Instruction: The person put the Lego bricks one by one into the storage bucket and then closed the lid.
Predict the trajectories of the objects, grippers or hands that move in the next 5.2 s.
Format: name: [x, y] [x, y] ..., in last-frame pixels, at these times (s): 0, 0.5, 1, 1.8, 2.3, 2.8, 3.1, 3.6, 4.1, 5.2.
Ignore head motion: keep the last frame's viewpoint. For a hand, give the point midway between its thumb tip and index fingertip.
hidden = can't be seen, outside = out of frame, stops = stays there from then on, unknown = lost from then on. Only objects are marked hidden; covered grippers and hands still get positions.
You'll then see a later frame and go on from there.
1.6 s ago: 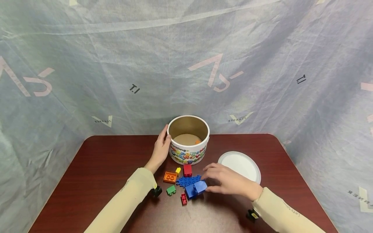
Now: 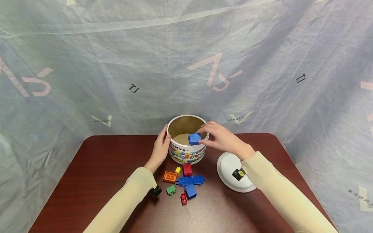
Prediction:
blue square Lego brick: [195, 139] [191, 133] stops
right hand: [199, 139] [195, 133] [194, 132] [192, 133] [194, 131] [198, 134] [199, 139] [199, 152] [199, 165] [194, 184]

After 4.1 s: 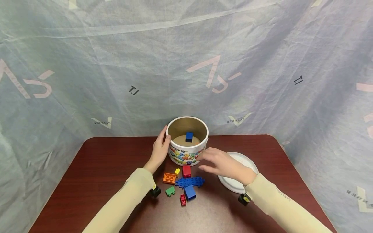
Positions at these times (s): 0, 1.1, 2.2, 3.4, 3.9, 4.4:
blue square Lego brick: [190, 193] [190, 193] [190, 193] [191, 193] [192, 187] [194, 171]
right hand: [199, 166] [193, 185] [191, 191] [191, 192] [193, 186] [196, 171]

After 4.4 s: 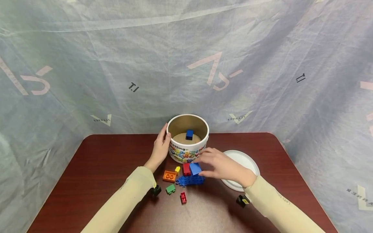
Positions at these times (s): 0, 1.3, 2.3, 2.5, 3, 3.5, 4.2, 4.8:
blue square Lego brick: [195, 169] [193, 129] [190, 128] [189, 129] [187, 130] [181, 138] stops
right hand: [197, 169] [195, 129] [191, 129] [190, 129] [188, 130] [187, 130] [195, 129] [206, 129]

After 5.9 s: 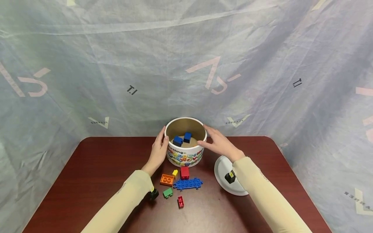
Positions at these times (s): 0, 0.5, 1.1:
left hand: [167, 132] [166, 131] [163, 152]

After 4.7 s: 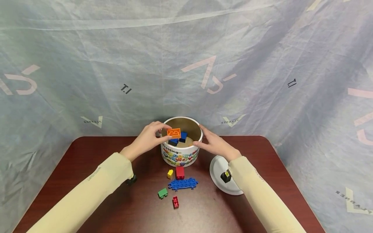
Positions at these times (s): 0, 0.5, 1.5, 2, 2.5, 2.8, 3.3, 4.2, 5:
orange Lego brick: [174, 133] [179, 130] [186, 144] stops
left hand: [172, 134] [178, 132] [182, 135] [179, 136] [173, 143] [171, 152] [168, 166] [165, 186] [164, 193]

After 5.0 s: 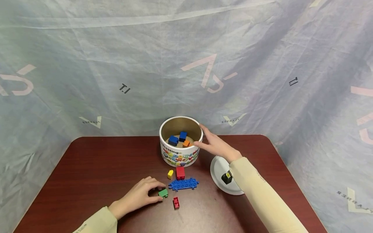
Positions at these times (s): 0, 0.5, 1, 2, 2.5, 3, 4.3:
green Lego brick: [163, 193] [163, 193] [164, 193] [166, 183] [166, 182] [170, 169] [180, 146]
left hand: [164, 194] [165, 195] [164, 195] [166, 185] [166, 184] [169, 172] [178, 149]

